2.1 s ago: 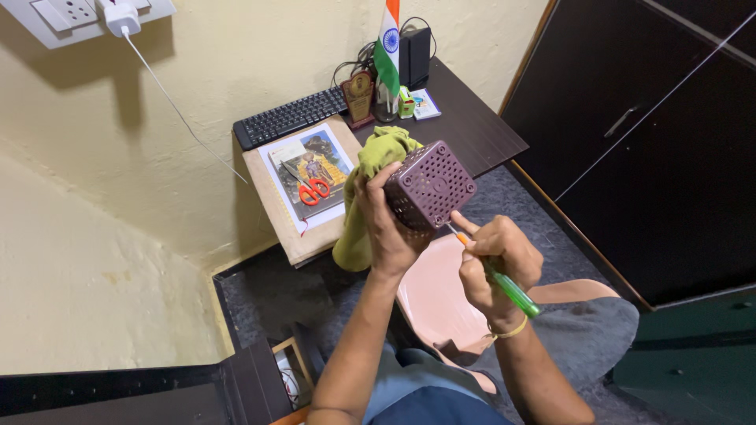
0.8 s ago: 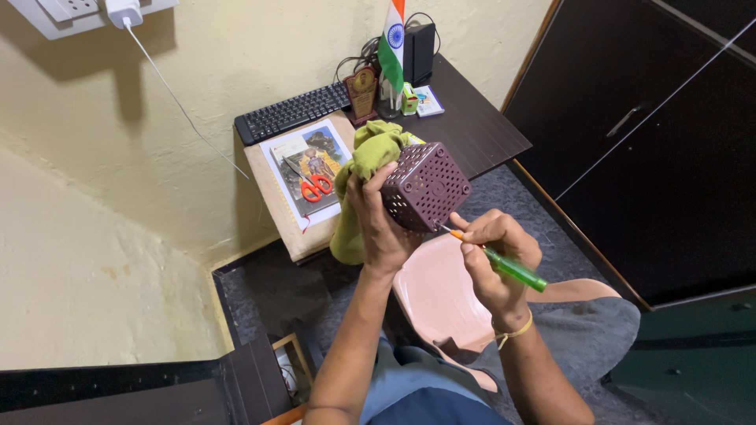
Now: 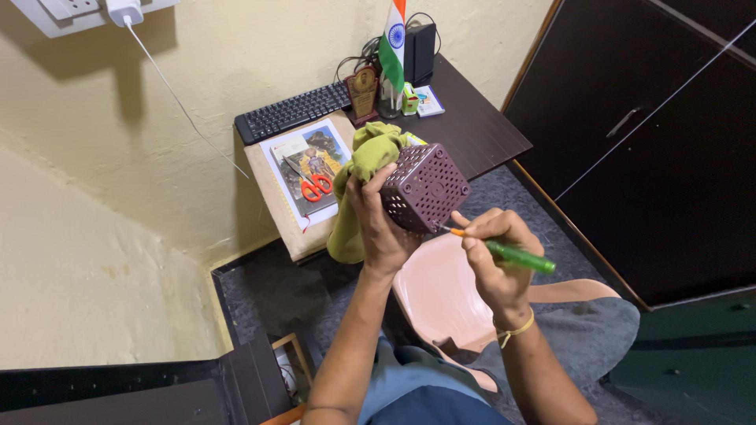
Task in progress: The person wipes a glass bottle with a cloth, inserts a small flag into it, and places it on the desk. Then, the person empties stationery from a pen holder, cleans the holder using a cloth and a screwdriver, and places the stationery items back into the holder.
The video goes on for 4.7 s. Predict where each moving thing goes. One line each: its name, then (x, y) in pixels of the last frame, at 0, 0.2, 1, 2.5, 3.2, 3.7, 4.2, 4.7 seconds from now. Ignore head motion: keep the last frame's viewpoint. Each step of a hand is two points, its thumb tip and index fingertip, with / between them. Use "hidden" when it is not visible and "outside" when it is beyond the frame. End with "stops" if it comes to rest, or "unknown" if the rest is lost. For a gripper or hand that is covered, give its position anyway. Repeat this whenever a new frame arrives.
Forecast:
purple perforated pen holder: (423, 189) (424, 188) (418, 188) (417, 192) (393, 182) (398, 187) stops
green-handled screwdriver: (499, 249) (500, 253) (493, 251) (465, 244) (548, 229) (476, 224) (473, 243) (471, 247)
green cloth: (363, 171) (363, 170) (356, 170) (357, 165) (337, 167) (351, 159) stops
left hand: (437, 208)/(389, 164) (434, 205)/(391, 163) (432, 202)/(371, 181) (422, 217)/(391, 164) (407, 204)/(357, 160) (415, 205)/(365, 161) stops
right hand: (469, 237)/(472, 238) (468, 238)/(471, 238) (463, 237)/(466, 238) (436, 246)/(440, 239) (513, 216)/(510, 215) (453, 228)/(462, 216) (442, 236)/(454, 231) (446, 248)/(449, 242)

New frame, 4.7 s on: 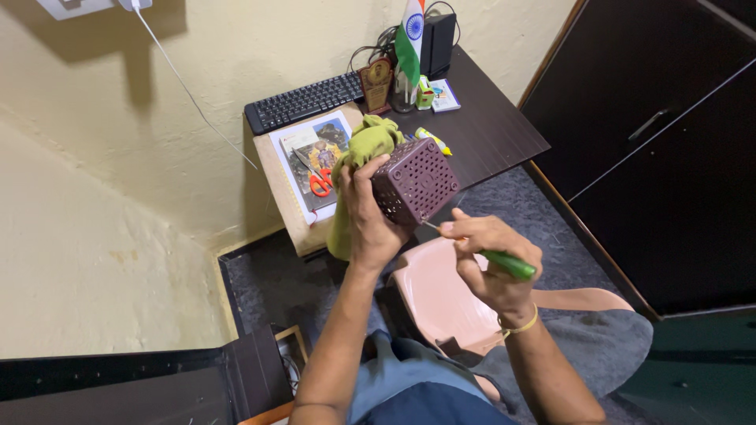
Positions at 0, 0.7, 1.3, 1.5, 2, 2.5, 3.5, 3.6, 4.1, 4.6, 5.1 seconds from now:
purple perforated pen holder: (415, 183) (410, 181) (405, 179) (403, 179) (369, 182) (336, 180) (366, 199) (368, 198) (437, 194) (470, 222) (471, 257)
green-handled screwdriver: (484, 251) (482, 246) (475, 246) (476, 247) (502, 188) (405, 191) hidden hidden (377, 165) stops
green cloth: (358, 156) (353, 156) (350, 156) (348, 156) (323, 169) (297, 168) (368, 168) (392, 163) (461, 264) (518, 318) (530, 302)
left hand: (426, 201)/(381, 154) (421, 203)/(376, 155) (419, 202)/(370, 154) (416, 200)/(367, 154) (392, 203)/(339, 168) (361, 198)/(309, 166) (382, 236)/(349, 175) (387, 236)/(331, 164) (450, 221)/(422, 174) (478, 242)/(448, 197) (484, 275)/(453, 230)
right hand: (458, 250)/(462, 244) (455, 248)/(456, 243) (446, 236)/(452, 232) (448, 234)/(455, 231) (487, 185)/(482, 182) (418, 204)/(414, 193) (385, 216)/(381, 198) (411, 204)/(404, 190) (445, 256)/(450, 227) (547, 290)/(566, 282) (527, 303)/(545, 283)

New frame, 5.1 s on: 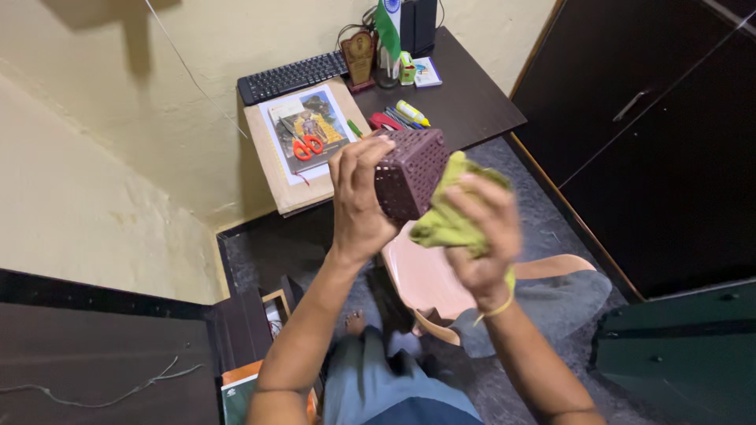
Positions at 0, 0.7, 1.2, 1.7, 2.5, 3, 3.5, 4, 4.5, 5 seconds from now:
purple perforated pen holder: (409, 172) (402, 176) (369, 91) (361, 105) (373, 93) (376, 91) (345, 68) (343, 77) (373, 78) (321, 60)
green cloth: (455, 207) (436, 237) (401, 187) (396, 139) (424, 162) (400, 147) (437, 134) (455, 137) (389, 118) (411, 137)
left hand: (424, 194)/(388, 143) (395, 191)/(399, 137) (396, 124)/(338, 59) (375, 132)/(346, 71) (380, 111)/(362, 57) (387, 114)/(365, 54) (326, 57)/(366, 57) (308, 74)/(360, 51) (344, 77)/(376, 71) (278, 70)/(320, 35)
right hand: (453, 210)/(466, 187) (425, 233)/(436, 236) (475, 106)/(491, 107) (382, 158)/(381, 134) (380, 147)/(379, 106) (425, 96)/(437, 51) (476, 106)/(492, 106) (506, 93)/(523, 94) (365, 142)/(380, 102) (472, 88)/(471, 86)

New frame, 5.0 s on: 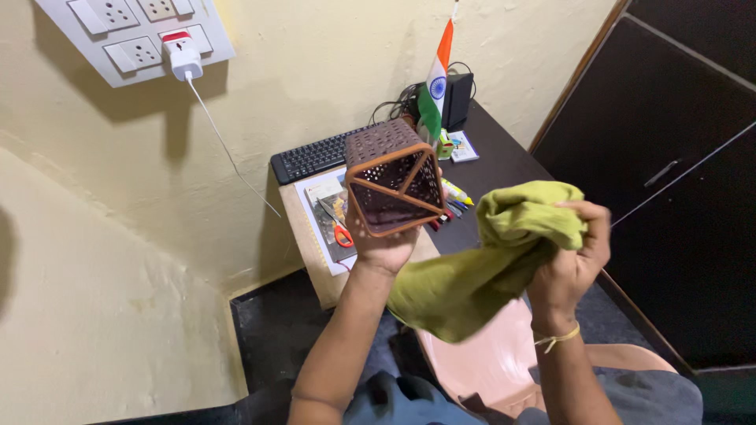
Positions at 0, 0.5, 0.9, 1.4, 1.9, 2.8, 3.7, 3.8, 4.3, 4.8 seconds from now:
purple perforated pen holder: (392, 177) (459, 205) (473, 230) (476, 207) (460, 189) (454, 203) (466, 227) (471, 226) (445, 217) (404, 247)
green cloth: (490, 257) (568, 270) (552, 296) (554, 297) (536, 278) (450, 272) (444, 297) (442, 298) (476, 276) (487, 325)
left hand: (346, 188)/(392, 152) (470, 230)/(446, 181) (472, 252)/(475, 204) (472, 221)/(459, 180) (413, 180)/(450, 174) (426, 202)/(437, 193) (448, 212)/(455, 200) (455, 219)/(457, 197) (433, 212)/(432, 210) (390, 256)/(391, 248)
right hand: (563, 214)/(560, 210) (634, 244)/(630, 238) (613, 277)/(611, 266) (607, 276)/(620, 262) (569, 267)/(583, 253) (471, 265)/(468, 246) (460, 274)/(449, 257) (463, 273)/(453, 254) (504, 275)/(481, 263) (497, 307)/(481, 307)

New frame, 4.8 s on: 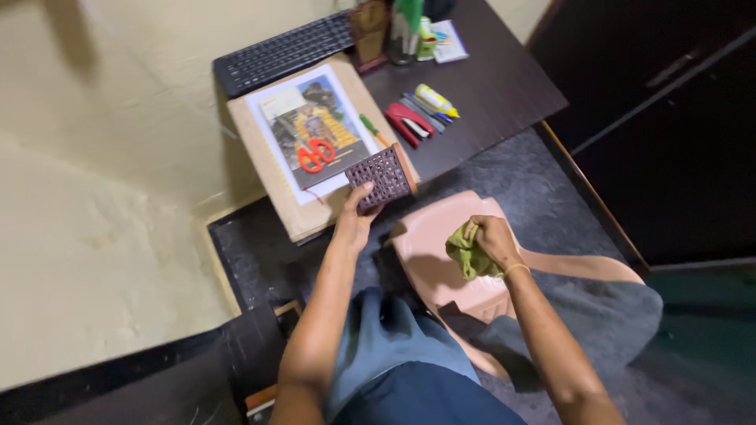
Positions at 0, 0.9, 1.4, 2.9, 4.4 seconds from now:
purple perforated pen holder: (380, 178) (474, 84) (489, 80) stops
green cloth: (470, 250) (459, 177) (480, 157) (427, 210) (545, 242)
orange-handled scissors: (310, 149) (310, 149) (310, 149) (312, 151) (522, 304)
left hand: (366, 187)/(368, 176) (414, 158)/(406, 159) (432, 164)/(429, 168) (329, 155)/(313, 151) (516, 289)/(508, 280)
right hand: (482, 232)/(466, 233) (468, 112)/(480, 102) (484, 110)/(510, 83) (451, 189)/(443, 172) (545, 220)/(546, 191)

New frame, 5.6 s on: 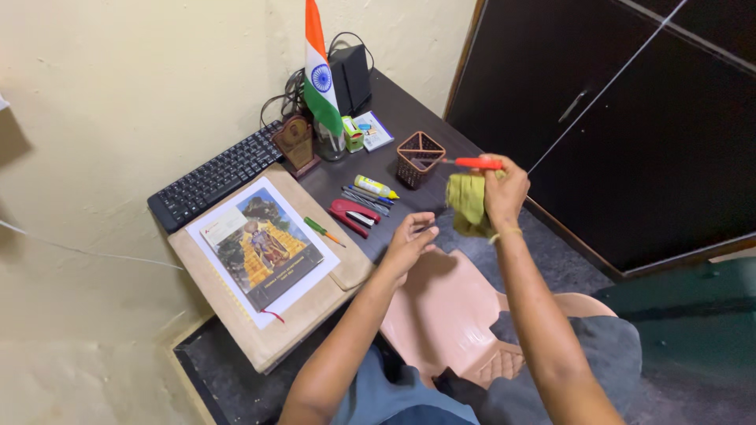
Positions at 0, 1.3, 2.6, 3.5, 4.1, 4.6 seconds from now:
green cloth: (468, 203) (436, 210) (440, 254) (483, 272) (455, 307) (460, 285)
orange-handled scissors: (461, 162) (425, 166) (435, 175) stops
red stapler: (353, 217) (353, 217) (416, 234) (453, 274) (431, 258) (439, 263)
left hand: (435, 230)/(432, 215) (349, 222)/(362, 203) (415, 247)/(433, 221) (455, 293)/(464, 249) (416, 264)/(423, 219) (451, 272)/(441, 233)
right hand: (486, 162)/(484, 156) (431, 177)/(446, 160) (430, 256)/(447, 214) (507, 208)/(487, 198) (478, 287)/(478, 246) (471, 226)/(441, 219)

